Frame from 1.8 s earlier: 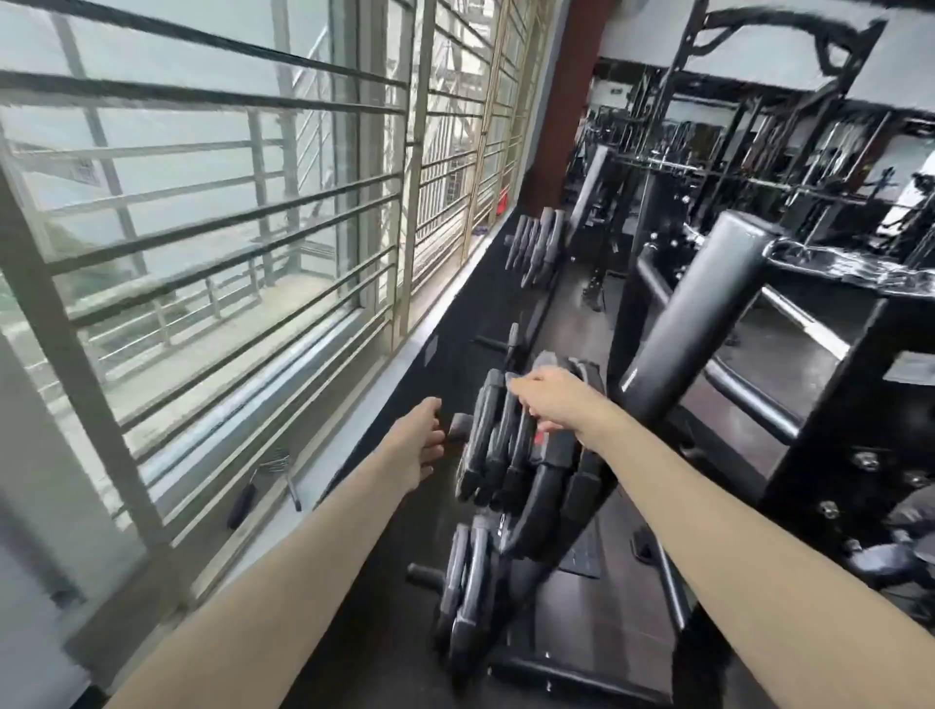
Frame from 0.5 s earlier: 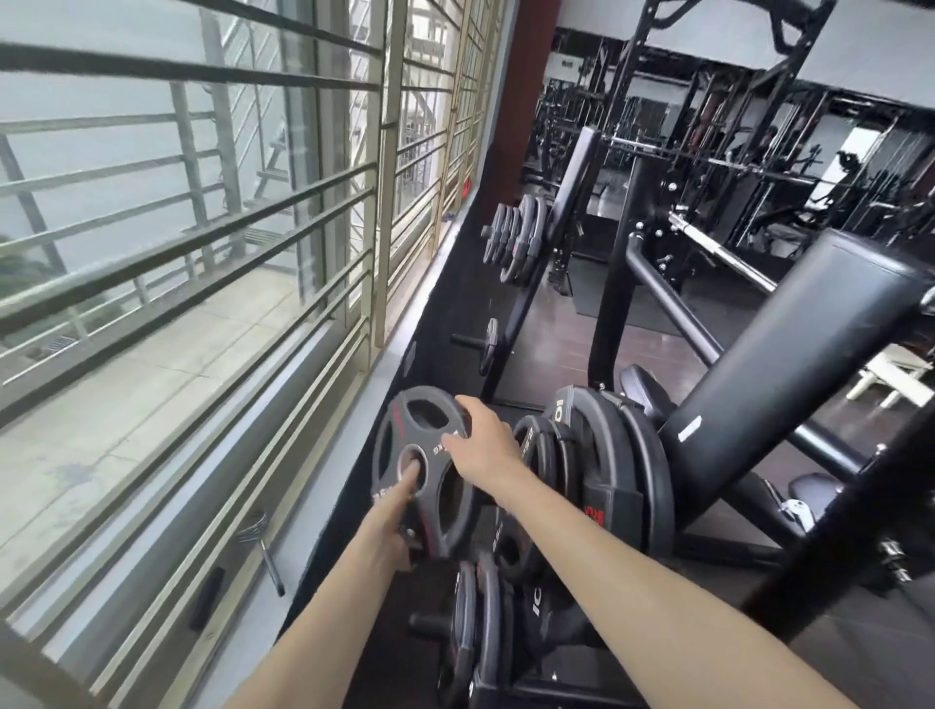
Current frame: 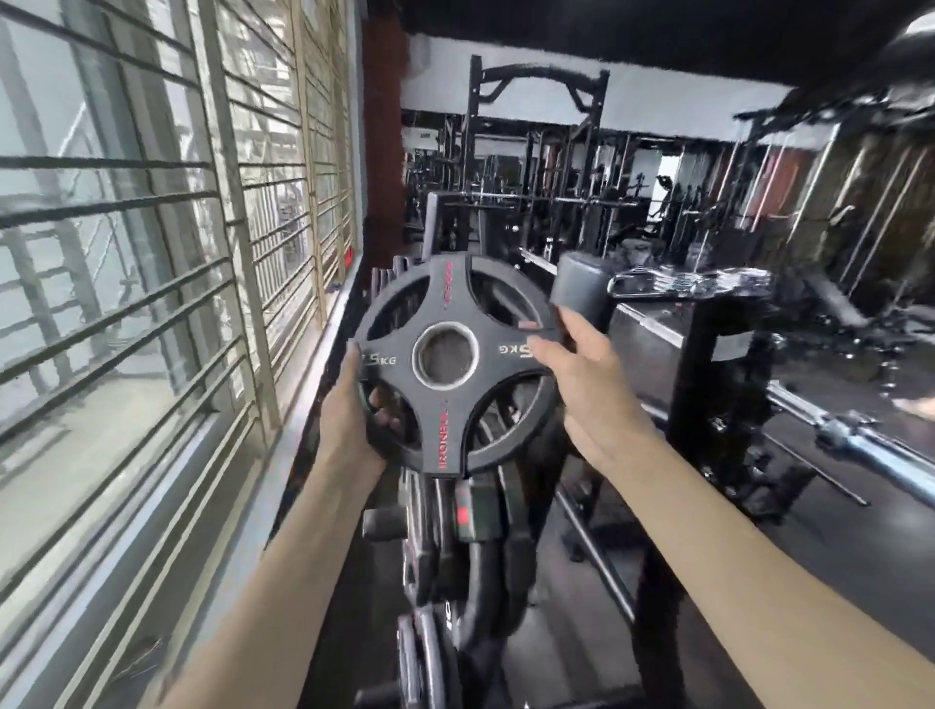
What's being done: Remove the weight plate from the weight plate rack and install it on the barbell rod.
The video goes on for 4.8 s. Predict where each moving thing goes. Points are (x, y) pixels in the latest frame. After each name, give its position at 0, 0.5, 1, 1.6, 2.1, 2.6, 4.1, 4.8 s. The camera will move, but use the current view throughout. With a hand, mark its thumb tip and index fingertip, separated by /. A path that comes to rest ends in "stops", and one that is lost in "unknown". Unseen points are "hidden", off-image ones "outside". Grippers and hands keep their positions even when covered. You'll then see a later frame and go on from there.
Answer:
black 2.5 kg weight plate: (447, 358) outside outside outside outside outside (858, 450) (850, 453)
left hand: (359, 338)/(388, 370) outside outside outside outside outside (885, 425)/(844, 433) (858, 422)/(831, 416)
right hand: (527, 339)/(532, 305) outside outside outside outside outside (897, 440)/outside outside/(922, 427)

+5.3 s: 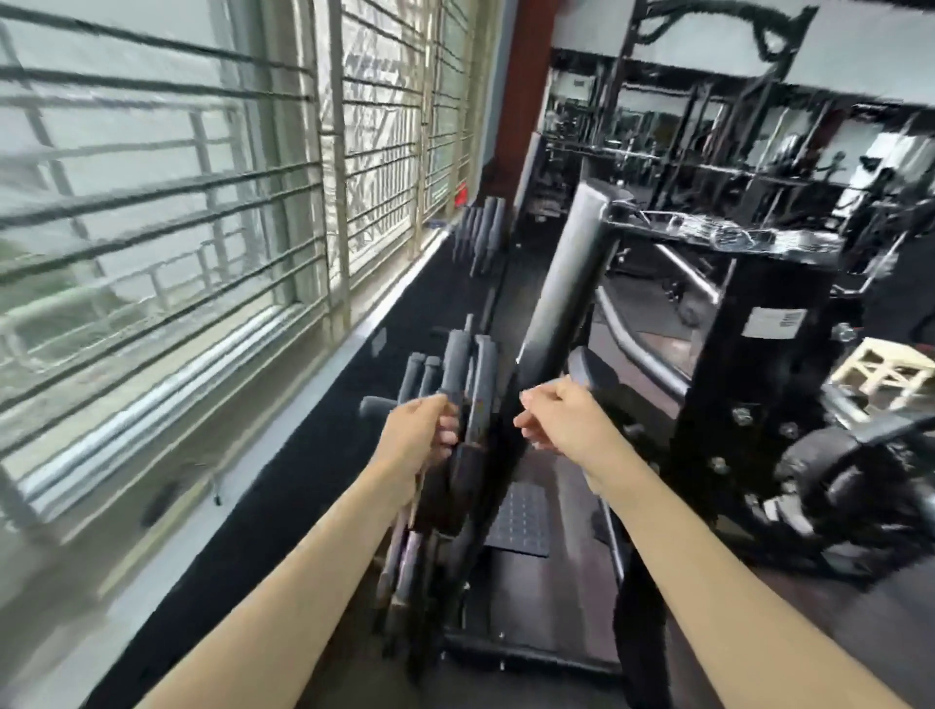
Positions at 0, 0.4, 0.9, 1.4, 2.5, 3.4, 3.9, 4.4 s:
black 2.5 kg weight plate: (409, 398) (409, 398) (393, 419) (353, 409) outside outside outside outside
left hand: (444, 404)/(456, 413) (350, 390)/(371, 422) (369, 387)/(382, 444) (365, 399)/(370, 450) (916, 344)/(866, 408) outside unknown
right hand: (526, 395)/(523, 403) (393, 349)/(395, 363) (389, 357)/(393, 359) (354, 360)/(379, 344) outside unknown

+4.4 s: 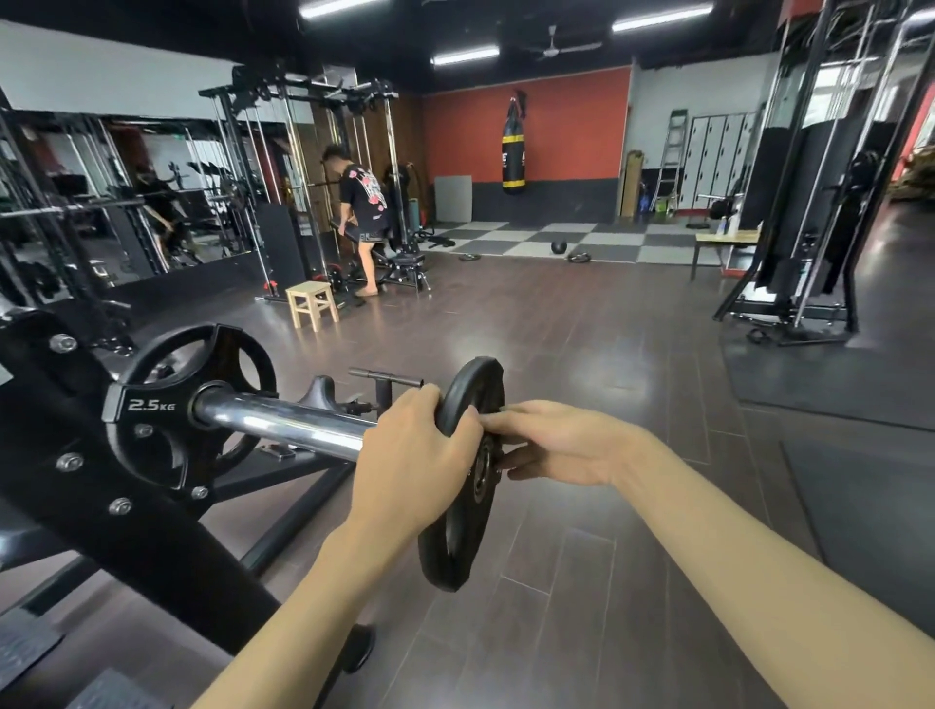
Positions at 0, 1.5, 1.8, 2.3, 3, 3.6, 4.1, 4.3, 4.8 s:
black 2.5 kg weight plate: (467, 471) (207, 406) (205, 410) (206, 409) (216, 405) stops
left hand: (471, 403)/(443, 432) (177, 353)/(159, 355) (177, 356)/(160, 363) (178, 357)/(160, 364) outside outside outside outside outside
right hand: (478, 414)/(471, 436) (187, 360)/(226, 374) (207, 360)/(227, 368) (197, 355)/(221, 365) outside outside outside outside outside

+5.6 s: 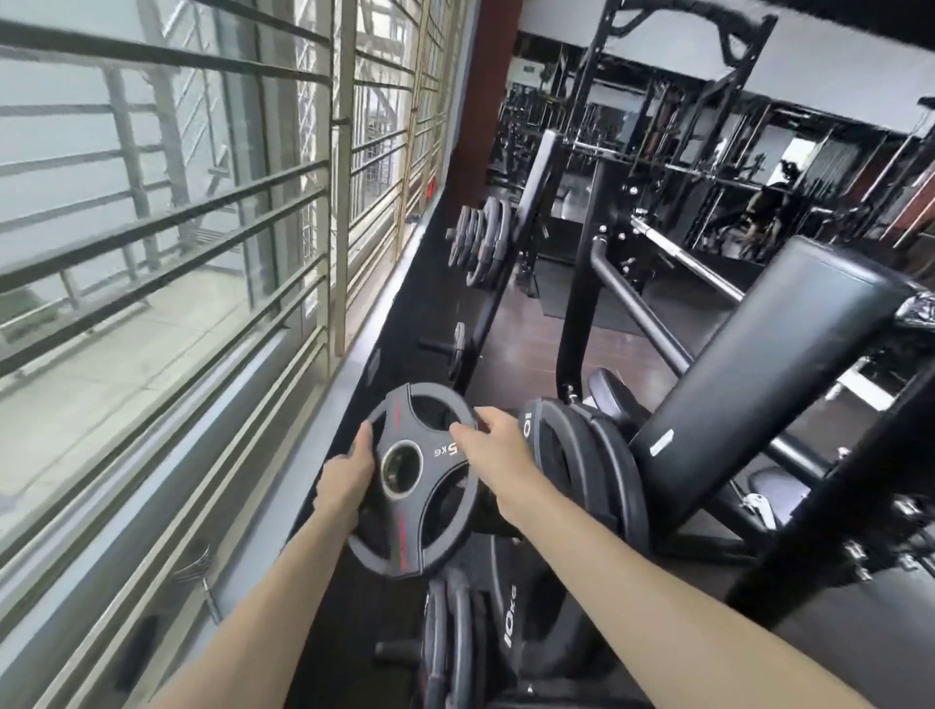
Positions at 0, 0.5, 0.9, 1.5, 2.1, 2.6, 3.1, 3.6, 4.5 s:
black 2.5 kg weight plate: (408, 472) (787, 496) outside hidden outside outside outside outside outside
left hand: (368, 415)/(370, 465) (745, 362)/(695, 409) outside unknown
right hand: (454, 425)/(448, 428) outside/(920, 475) unknown

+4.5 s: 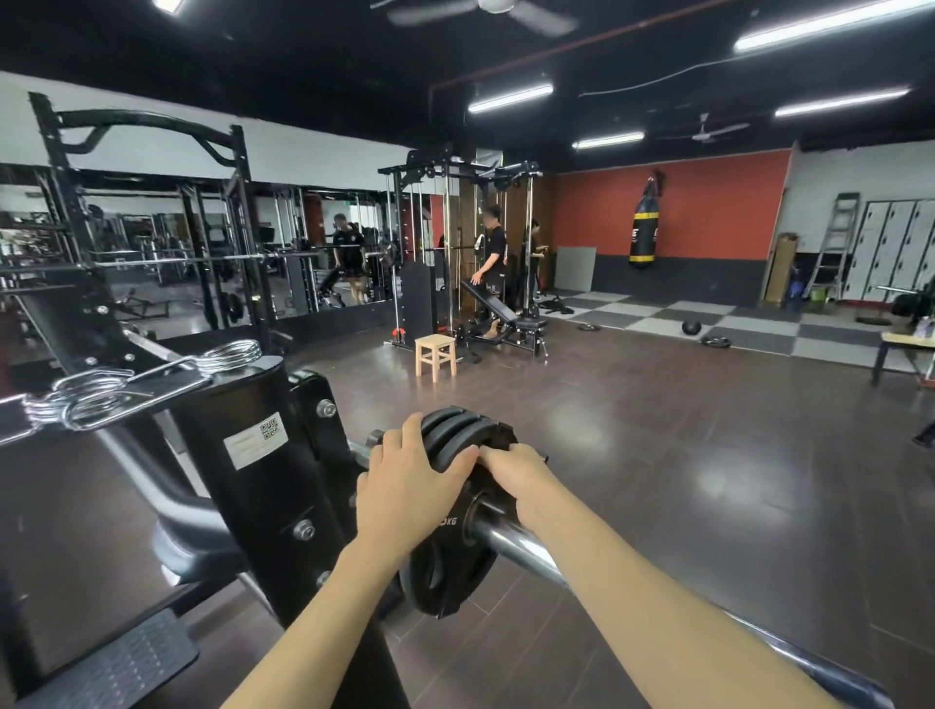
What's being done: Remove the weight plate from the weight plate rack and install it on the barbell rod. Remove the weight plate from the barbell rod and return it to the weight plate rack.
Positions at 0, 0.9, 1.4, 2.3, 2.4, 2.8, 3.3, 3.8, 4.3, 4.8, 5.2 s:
chrome spring collar clip: (222, 358) (263, 349) (285, 344) (602, 355) (671, 380) (751, 474) (887, 542) (845, 632) (815, 673) (797, 666) (788, 665)
left hand: (474, 442)/(423, 411) (225, 330)/(204, 330) (250, 352)/(258, 353) (600, 285)/(602, 306) (651, 295)/(622, 320) (806, 446)/(782, 449) outside (913, 675)/(915, 656) (895, 672)/outside (867, 692)/(866, 696) (855, 700)/(867, 689)
right hand: (472, 456)/(474, 461) (293, 350)/(290, 361) (279, 362)/(279, 356) (695, 451)/(606, 426) (856, 450)/(698, 475) (897, 509)/(815, 534) outside outside/(901, 558) (887, 656)/(872, 597) (840, 577)/(828, 557) (812, 581)/(827, 557)

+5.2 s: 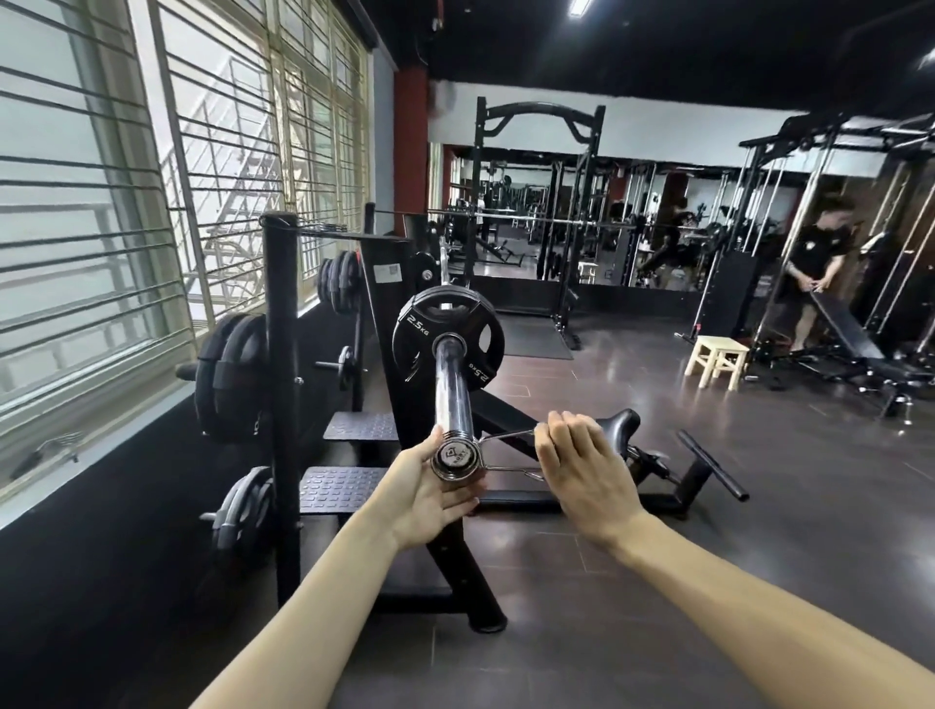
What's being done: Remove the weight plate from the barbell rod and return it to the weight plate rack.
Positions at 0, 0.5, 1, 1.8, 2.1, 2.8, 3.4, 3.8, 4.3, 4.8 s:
chrome spring collar clip: (484, 456) (482, 458) (488, 461) (485, 455) (483, 454) (485, 453) (485, 453) (482, 441) (478, 395) (471, 362)
left hand: (445, 430)/(481, 461) (442, 423)/(473, 452) (462, 417)/(467, 460) (467, 410)/(471, 468) (466, 412)/(472, 463) (469, 404)/(477, 461) (470, 418)/(472, 467) (467, 404)/(469, 442) (459, 367)/(467, 401) (458, 338)/(462, 364)
right hand: (560, 455)/(549, 421) (556, 471)/(549, 437) (563, 416)/(549, 475) (556, 447)/(529, 481) (558, 432)/(538, 454) (550, 437)/(538, 457) (526, 429)/(536, 483) (544, 432)/(535, 451) (530, 394)/(527, 410) (517, 367)/(512, 378)

